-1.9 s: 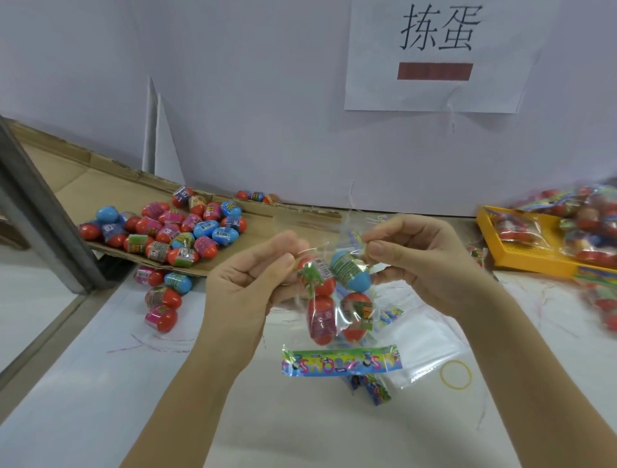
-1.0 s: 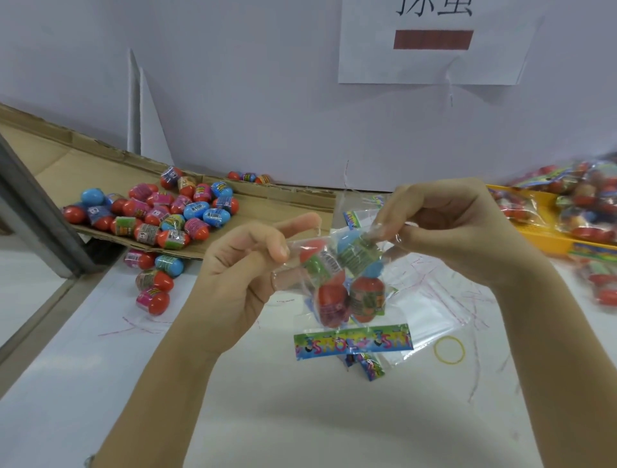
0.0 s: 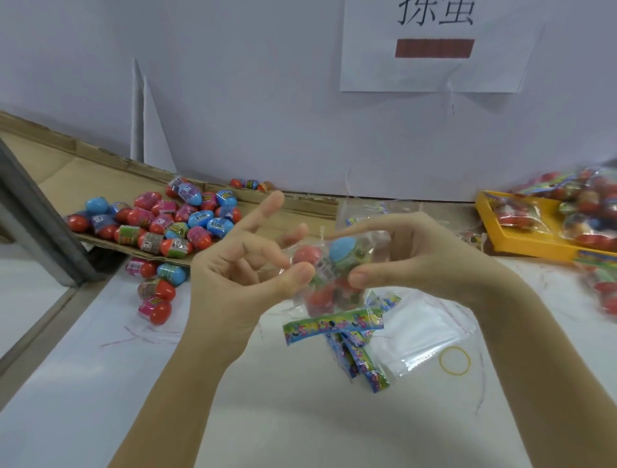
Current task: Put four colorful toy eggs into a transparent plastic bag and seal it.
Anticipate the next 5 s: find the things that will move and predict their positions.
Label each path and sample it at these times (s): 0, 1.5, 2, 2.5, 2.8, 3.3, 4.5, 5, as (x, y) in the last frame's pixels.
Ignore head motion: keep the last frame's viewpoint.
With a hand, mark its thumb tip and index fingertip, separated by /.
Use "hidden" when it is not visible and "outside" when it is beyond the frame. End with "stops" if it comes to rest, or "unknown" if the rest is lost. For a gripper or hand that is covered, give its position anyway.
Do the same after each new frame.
left hand: (318, 286)/(289, 267) (301, 266)/(298, 248) unknown
right hand: (350, 287)/(325, 235) (375, 269)/(374, 247) unknown

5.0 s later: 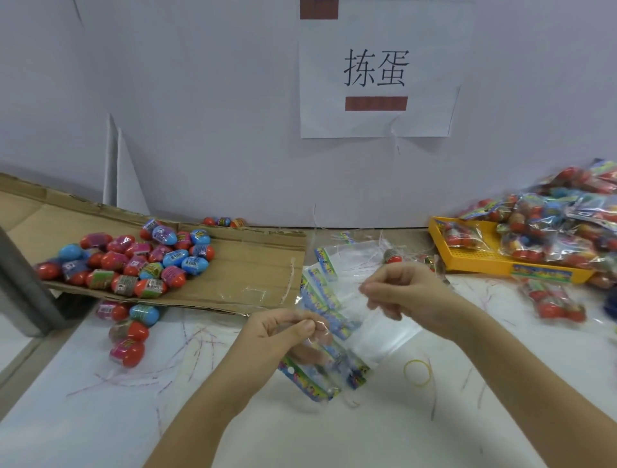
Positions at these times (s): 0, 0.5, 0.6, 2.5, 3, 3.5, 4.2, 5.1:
left hand: (313, 322)/(329, 327) (297, 314)/(313, 316) (299, 314)/(317, 316) (219, 270)/(218, 257) (232, 277)/(226, 251) (262, 294)/(261, 267) (268, 285)/(263, 251) (267, 294)/(275, 269)
right hand: (361, 292)/(360, 294) (390, 227)/(398, 232) (393, 217)/(388, 228) unknown

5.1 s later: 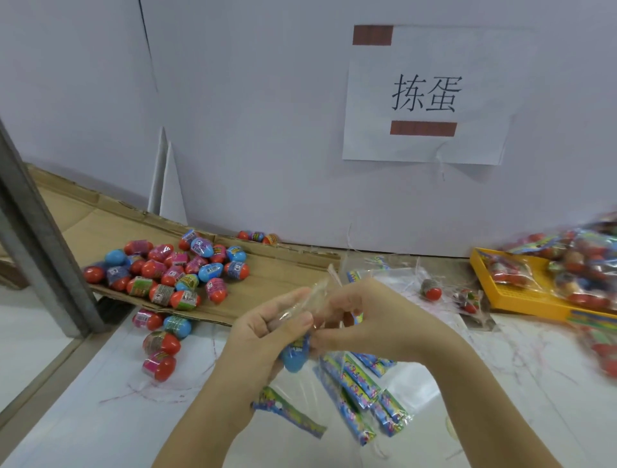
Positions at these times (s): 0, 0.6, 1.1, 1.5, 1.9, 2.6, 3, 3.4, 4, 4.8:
left hand: (307, 324)/(315, 296) (304, 323)/(306, 302) (303, 323)/(302, 304) (292, 306)/(287, 291) (284, 299)/(297, 290) (290, 304)/(293, 292) (289, 305)/(298, 293) (245, 288)/(250, 278) (240, 284)/(245, 273) (262, 290)/(265, 273)
right hand: (309, 339)/(305, 339) (313, 283)/(309, 293) (324, 309)/(302, 293) (328, 323)/(303, 285) (322, 340)/(293, 296) (325, 349)/(299, 296) (317, 305)/(289, 288) (347, 233)/(344, 225) (287, 224)/(288, 222) (293, 267)/(292, 247)

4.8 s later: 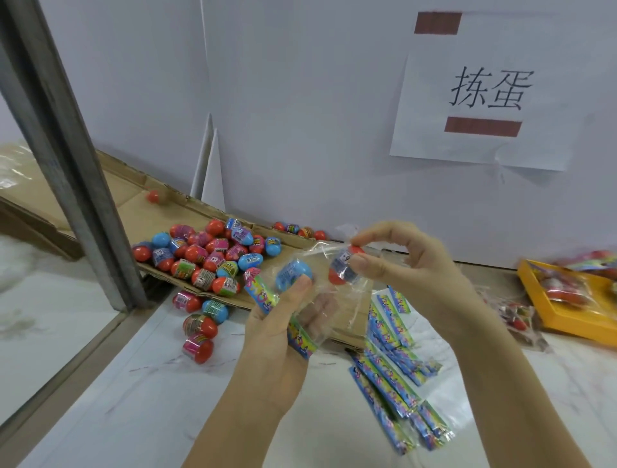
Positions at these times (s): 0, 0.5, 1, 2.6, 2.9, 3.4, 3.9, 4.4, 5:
left hand: (314, 284)/(315, 267) (314, 286)/(306, 266) (319, 288)/(311, 264) (341, 318)/(324, 284) (345, 323)/(322, 280) (331, 298)/(326, 278) (337, 310)/(333, 283) (319, 286)/(314, 279) (332, 301)/(330, 282)
right hand: (351, 264)/(348, 243) (349, 259)/(329, 253) (352, 283)/(348, 272) (358, 298)/(346, 284) (364, 310)/(346, 292) (375, 302)/(356, 289) (367, 295)/(343, 277) (351, 312)/(336, 287) (350, 310)/(327, 273)

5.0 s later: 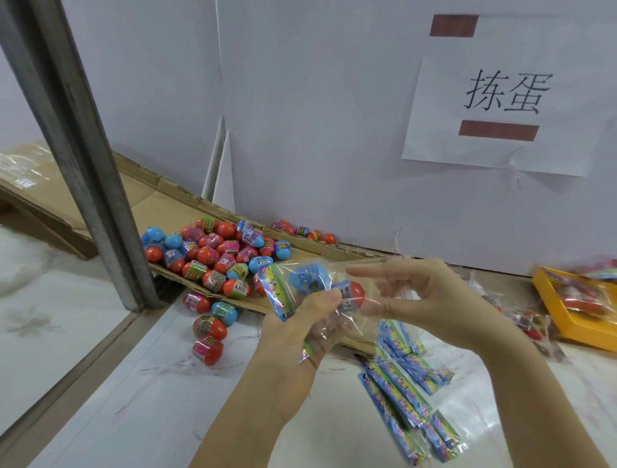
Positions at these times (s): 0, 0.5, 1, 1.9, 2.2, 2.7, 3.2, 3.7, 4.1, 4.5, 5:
left hand: (344, 306)/(342, 286) (350, 313)/(341, 283) (353, 316)/(348, 283) (353, 309)/(344, 277) (366, 310)/(343, 273) (331, 287)/(330, 271) (304, 278)/(312, 265) (317, 280)/(322, 271) (319, 284)/(324, 274) (288, 273)/(279, 246) (333, 302)/(319, 261)
right hand: (363, 316)/(339, 277) (352, 323)/(340, 289) (353, 323)/(335, 290) (362, 302)/(341, 282) (365, 289)/(338, 298) (357, 279)/(339, 283) (360, 250)/(359, 229) (331, 288)/(332, 271) (322, 286)/(323, 287) (293, 268)/(257, 275) (413, 185)/(422, 169)

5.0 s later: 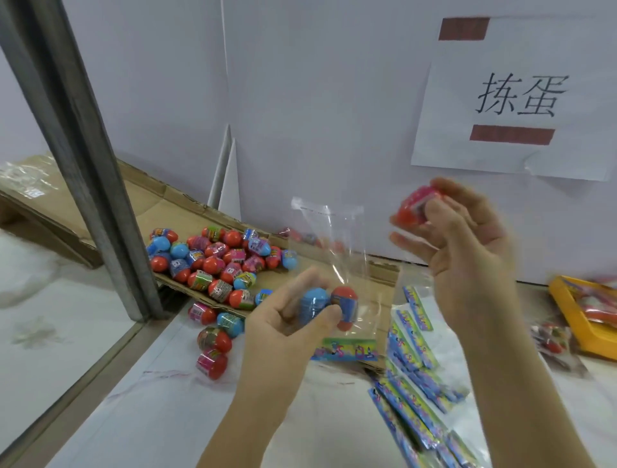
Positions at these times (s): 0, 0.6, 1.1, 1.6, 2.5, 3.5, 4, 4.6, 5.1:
left hand: (341, 316)/(326, 274) (373, 344)/(359, 290) (374, 337)/(369, 300) (377, 332)/(361, 292) (361, 311)/(340, 288) (352, 319)/(336, 292) (347, 332)/(336, 297) (367, 332)/(343, 294) (304, 283)/(292, 271)
right hand: (426, 196)/(434, 178) (375, 266)/(378, 249) (376, 269)/(369, 266) (369, 269)/(356, 266) (364, 262)/(367, 301) (355, 299)/(347, 303) (356, 325)/(349, 321) (341, 328)/(333, 321) (345, 251)/(331, 241)

